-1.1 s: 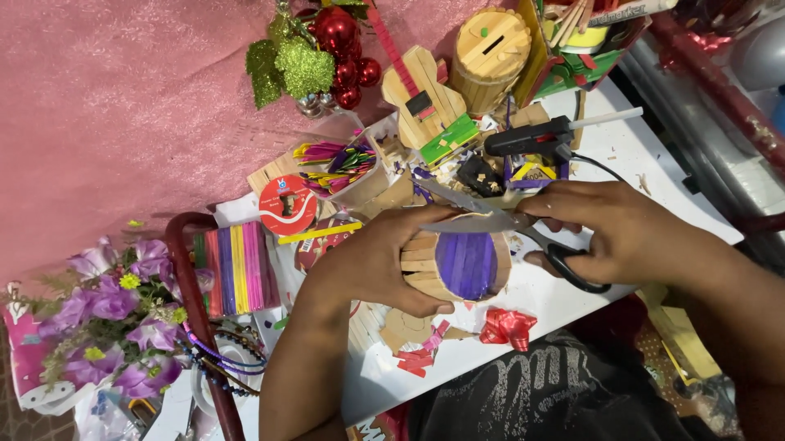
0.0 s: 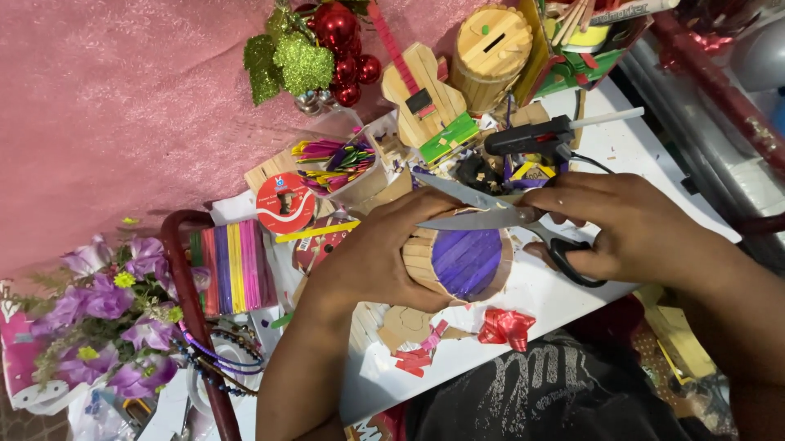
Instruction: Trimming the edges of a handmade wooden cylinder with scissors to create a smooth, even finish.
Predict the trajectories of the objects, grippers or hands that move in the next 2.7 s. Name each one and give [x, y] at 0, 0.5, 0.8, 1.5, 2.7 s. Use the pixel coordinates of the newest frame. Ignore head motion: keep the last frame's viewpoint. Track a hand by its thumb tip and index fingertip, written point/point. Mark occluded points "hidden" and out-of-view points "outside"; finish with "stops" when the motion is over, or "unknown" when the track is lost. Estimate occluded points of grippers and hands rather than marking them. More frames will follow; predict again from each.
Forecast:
wooden stick cylinder with purple base: [457, 262] [459, 265] [459, 266] [457, 277] [457, 211]
black-handled scissors: [515, 217] [522, 211] [516, 228] [531, 218] [537, 210]
left hand: [447, 299]/[462, 208] [453, 315]/[476, 222] [450, 320]/[468, 224] [438, 328]/[479, 232] [481, 249]/[429, 184]
right hand: [572, 245]/[522, 202] [539, 263]/[519, 210] [541, 282]/[515, 221] [547, 269]/[530, 218] [533, 273]/[521, 210]

